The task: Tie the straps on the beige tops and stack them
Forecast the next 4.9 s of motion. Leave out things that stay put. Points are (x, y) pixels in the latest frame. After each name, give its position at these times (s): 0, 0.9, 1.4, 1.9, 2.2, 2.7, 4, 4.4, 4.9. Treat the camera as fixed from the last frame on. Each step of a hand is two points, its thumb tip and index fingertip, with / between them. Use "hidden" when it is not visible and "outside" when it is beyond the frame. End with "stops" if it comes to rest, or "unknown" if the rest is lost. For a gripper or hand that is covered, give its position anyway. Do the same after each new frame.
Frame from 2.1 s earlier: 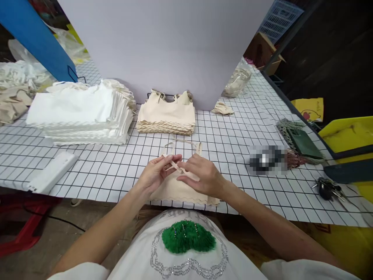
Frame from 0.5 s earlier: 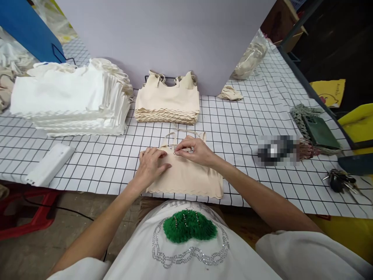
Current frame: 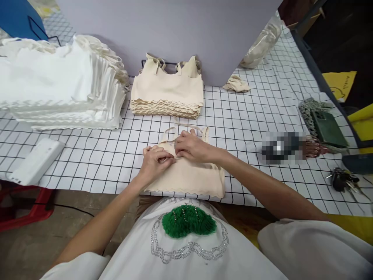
beige strappy top: (186, 175) (187, 175) (187, 174) (185, 171) (186, 172) (187, 172) (201, 181) (197, 181) (196, 178)
left hand: (175, 160)/(174, 161) (176, 161)/(172, 164) (176, 161)/(168, 165) (165, 157)/(164, 152) (176, 145)/(176, 142) (203, 129)/(197, 137) (227, 118)/(223, 133) (230, 137)/(218, 141) (221, 143)/(214, 145)
right hand: (177, 152)/(180, 157) (175, 156)/(179, 160) (170, 152)/(175, 154) (168, 119)/(166, 121) (204, 121)/(206, 126) (195, 128)/(194, 132) (238, 126)/(229, 131) (231, 138)/(219, 139) (220, 138)/(218, 140)

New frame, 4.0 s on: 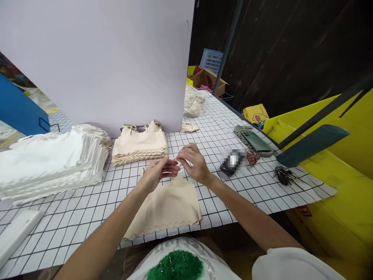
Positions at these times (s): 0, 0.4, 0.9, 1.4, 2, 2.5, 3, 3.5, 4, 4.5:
left hand: (171, 155)/(176, 164) (176, 166)/(175, 171) (176, 171)/(174, 174) (173, 194)/(171, 194) (175, 191)/(170, 198) (174, 191)/(172, 196) (176, 193)/(173, 197) (173, 191)/(172, 190) (143, 211)/(138, 196) (138, 206)/(134, 209)
right hand: (179, 158)/(176, 162) (180, 166)/(175, 169) (175, 168)/(176, 170) (177, 181)/(177, 184) (171, 188)/(173, 191) (172, 189)/(174, 193) (176, 190)/(179, 197) (173, 160)/(174, 164) (195, 202)/(197, 188) (187, 194)/(186, 196)

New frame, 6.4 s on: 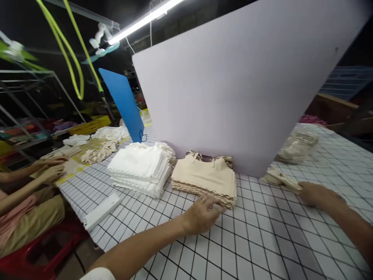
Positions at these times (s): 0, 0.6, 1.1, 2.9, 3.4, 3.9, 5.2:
crumpled beige top: hidden (274, 179) (304, 192) (297, 221) stops
bunch of loose beige tops: hidden hidden hidden hidden hidden (272, 176) (302, 197)
left hand: (217, 214)/(225, 210) (234, 242)/(248, 226) (234, 250)/(243, 224) (239, 254)/(247, 226) (237, 251)/(246, 227) (235, 251)/(245, 227) (237, 253)/(247, 229)

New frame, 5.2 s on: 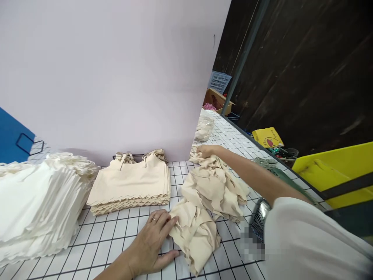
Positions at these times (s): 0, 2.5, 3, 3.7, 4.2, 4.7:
crumpled beige top: (195, 233) (195, 233) (195, 233) (203, 214) (210, 238) (210, 238)
bunch of loose beige tops: (211, 166) hidden (214, 159) (222, 183) (222, 194) (214, 197)
glossy black case: (259, 222) (259, 222) (259, 222) (259, 222) (280, 229) (308, 267)
left hand: (175, 249)/(181, 220) (176, 250)/(180, 219) (174, 254)/(181, 219) (233, 223)/(210, 189) (193, 253)/(190, 237) (198, 265)/(192, 236)

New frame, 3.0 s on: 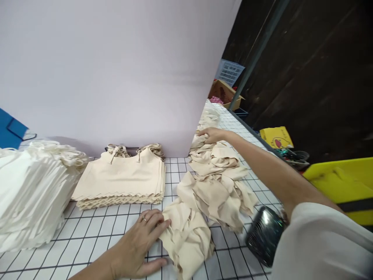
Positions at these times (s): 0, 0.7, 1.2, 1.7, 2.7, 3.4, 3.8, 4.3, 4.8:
crumpled beige top: (186, 236) (197, 215) (202, 246) (202, 246) hidden hidden hidden hidden hidden
bunch of loose beige tops: (214, 158) (221, 189) (220, 202) (210, 204) (216, 198) stops
glossy black case: (265, 235) (265, 235) (281, 241) outside stops
left hand: (162, 258)/(172, 222) (229, 232)/(207, 191) (179, 268)/(179, 246) (184, 279)/(182, 243) outside/(93, 279) outside outside outside/(68, 264) unknown
right hand: (208, 143)/(203, 139) (212, 187)/(204, 165) outside (239, 172)/(236, 178) (189, 245)/(180, 225) outside (154, 246)/(164, 232) outside unknown

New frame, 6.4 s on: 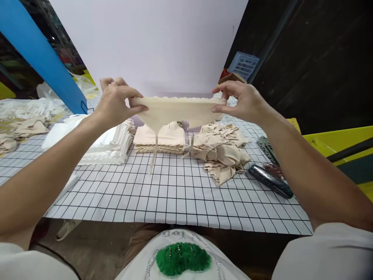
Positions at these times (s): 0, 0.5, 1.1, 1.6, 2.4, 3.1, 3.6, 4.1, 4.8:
beige strappy top: (178, 111) (176, 195) (176, 201) (175, 198) (173, 198) (171, 197) (174, 201) stops
left hand: (147, 107)/(141, 100) (144, 201)/(150, 209) (155, 163)/(151, 164) (156, 163)/(158, 160) (158, 164)/(160, 165) (161, 172)/(159, 175) (164, 192)/(160, 190) (164, 193)/(161, 190) (164, 190)/(163, 193)
right hand: (210, 111)/(212, 103) (202, 206)/(203, 208) (170, 175)/(170, 179) (156, 156)/(157, 164) (161, 157)/(153, 158) (161, 173)/(159, 177) (167, 179)/(166, 183) (168, 183)/(168, 188) (166, 185)/(166, 188)

